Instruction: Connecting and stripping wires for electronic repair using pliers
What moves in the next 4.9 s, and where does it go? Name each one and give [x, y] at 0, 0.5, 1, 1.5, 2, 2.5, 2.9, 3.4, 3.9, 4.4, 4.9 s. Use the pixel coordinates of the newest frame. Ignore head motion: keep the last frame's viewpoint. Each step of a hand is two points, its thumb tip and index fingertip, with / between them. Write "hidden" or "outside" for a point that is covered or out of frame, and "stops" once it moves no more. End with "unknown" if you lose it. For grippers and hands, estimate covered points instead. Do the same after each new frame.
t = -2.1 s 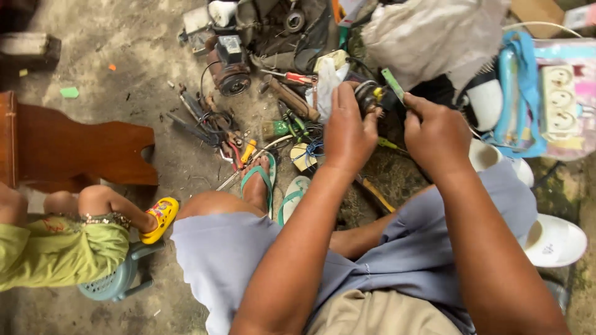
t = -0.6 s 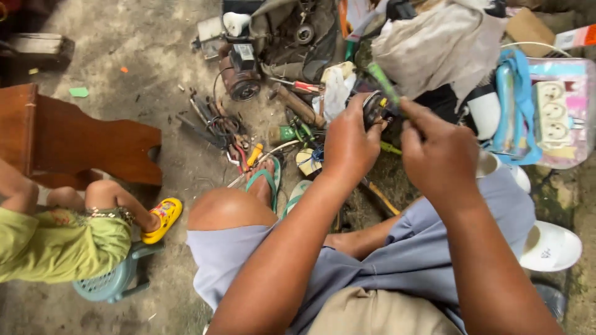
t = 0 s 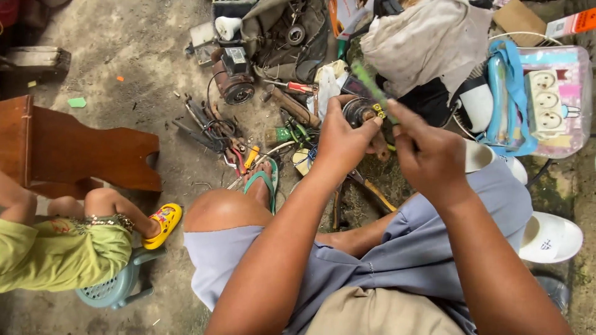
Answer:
round metal horn with bracket: [360, 114] [356, 114] [353, 117] [354, 119] [342, 111] [341, 113] [352, 118] [361, 124] [361, 117] [366, 116] [369, 122]
green hacksaw blade: [374, 89] [383, 91] [379, 100] [380, 112] [380, 103] [383, 96] [390, 102] [389, 107] [380, 104] [380, 103] [385, 98]
left hand: [376, 119]/[357, 102] [371, 123]/[353, 103] [372, 124]/[356, 108] [371, 125]/[350, 110] [357, 112]/[340, 104] [364, 122]/[342, 110] [373, 118]/[353, 118] [364, 122]/[354, 117] [368, 114]/[356, 116] [374, 113]/[362, 117] [375, 121]/[366, 122]
right hand: [401, 132]/[387, 103] [405, 129]/[398, 98] [395, 118]/[391, 119] [389, 119]/[392, 128] [393, 113]/[391, 114] [395, 111]/[397, 122] [405, 120]/[399, 125] [400, 128]/[391, 104] [399, 126]/[387, 107] [397, 128]/[386, 112] [401, 114]/[391, 100]

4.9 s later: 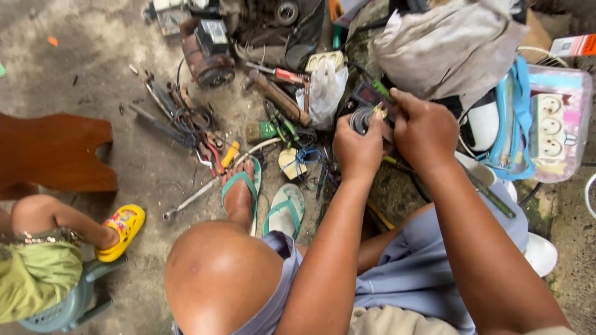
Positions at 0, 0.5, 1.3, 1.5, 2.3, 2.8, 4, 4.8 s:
green hacksaw blade: [384, 92] [382, 110] [465, 156] [462, 153] [470, 159] [470, 177] [462, 158] [502, 157]
right hand: [402, 111]/[391, 94] [402, 125]/[390, 111] [399, 117]/[389, 107] [397, 118]/[385, 108] [420, 113]/[407, 100] [406, 128]/[398, 111] [402, 115]/[391, 92] [494, 179]/[503, 154]

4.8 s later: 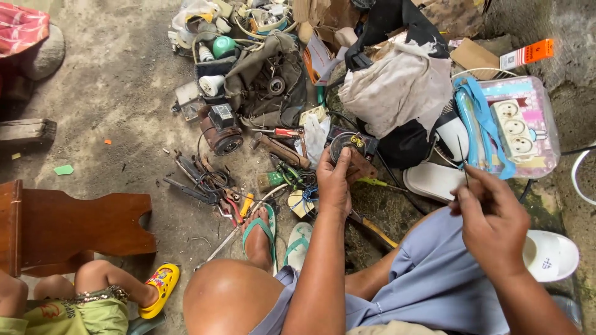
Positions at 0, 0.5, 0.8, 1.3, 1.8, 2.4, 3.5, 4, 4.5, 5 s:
round metal horn with bracket: [346, 148] [351, 146] [350, 149] [351, 151] [348, 152] [347, 152] [350, 159] [351, 163] [348, 165] [352, 168]
green hacksaw blade: [465, 172] [472, 211] [412, 183] [390, 173] [388, 172] [377, 152] [361, 137] [358, 136] [352, 146] [359, 153]
left hand: [346, 151]/[345, 144] [346, 148]/[348, 142] [344, 150]/[349, 148] [347, 149]/[347, 151] [341, 152]/[345, 151] [349, 147]/[345, 153] [362, 166]/[344, 158] [363, 160]/[354, 146] [359, 176]/[354, 150] [367, 172]/[344, 151]
right hand: [462, 192]/[466, 170] [463, 230]/[468, 214] [429, 214]/[426, 201] [402, 186]/[408, 192] [397, 187]/[400, 187] [384, 159]/[385, 168] [381, 155]/[379, 156] [375, 151]/[376, 162] [368, 156]/[367, 165] [370, 161]/[375, 166]

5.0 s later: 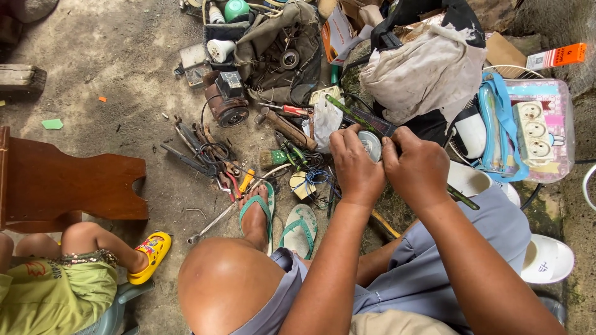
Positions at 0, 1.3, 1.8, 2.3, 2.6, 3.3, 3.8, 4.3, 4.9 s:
round metal horn with bracket: [368, 146] [369, 151] [373, 141] [378, 130] [377, 128] [378, 125] [374, 125] [380, 128] [378, 129]
green hacksaw blade: [377, 130] [389, 130] [399, 135] [424, 137] [468, 187] [458, 177] [406, 128] [462, 170] [463, 172]
left hand: [383, 151]/[361, 127] [382, 157]/[360, 136] [393, 149]/[369, 125] [395, 140]/[379, 107] [395, 136]/[378, 106] [394, 135]/[381, 102] [392, 133]/[375, 102] [397, 134]/[376, 100] [395, 137]/[372, 98]
right hand: [388, 140]/[393, 146] [396, 142]/[408, 151] [415, 145]/[410, 140] [430, 147]/[427, 137] [416, 141]/[416, 138] [407, 126]/[409, 126] [414, 135]/[411, 135] [405, 124]/[406, 127] [404, 125]/[406, 130]

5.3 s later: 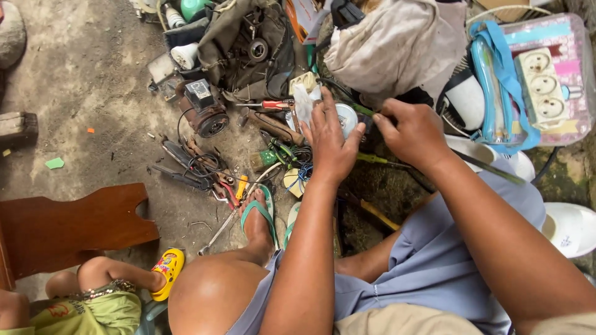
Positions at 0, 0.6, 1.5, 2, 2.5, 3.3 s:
green hacksaw blade: [371, 114] [366, 111] [358, 105] [359, 119] [354, 118] [358, 107]
left hand: [361, 124]/[323, 88] [364, 127]/[318, 89] [364, 130]/[325, 92] [362, 137]/[332, 102] [359, 136]/[331, 105] [359, 133]/[326, 106]
right hand: [383, 115]/[385, 120] [381, 112]/[383, 120] [372, 110]/[378, 120] [371, 125]/[374, 132] [362, 127]/[369, 131] [369, 117]/[372, 121]

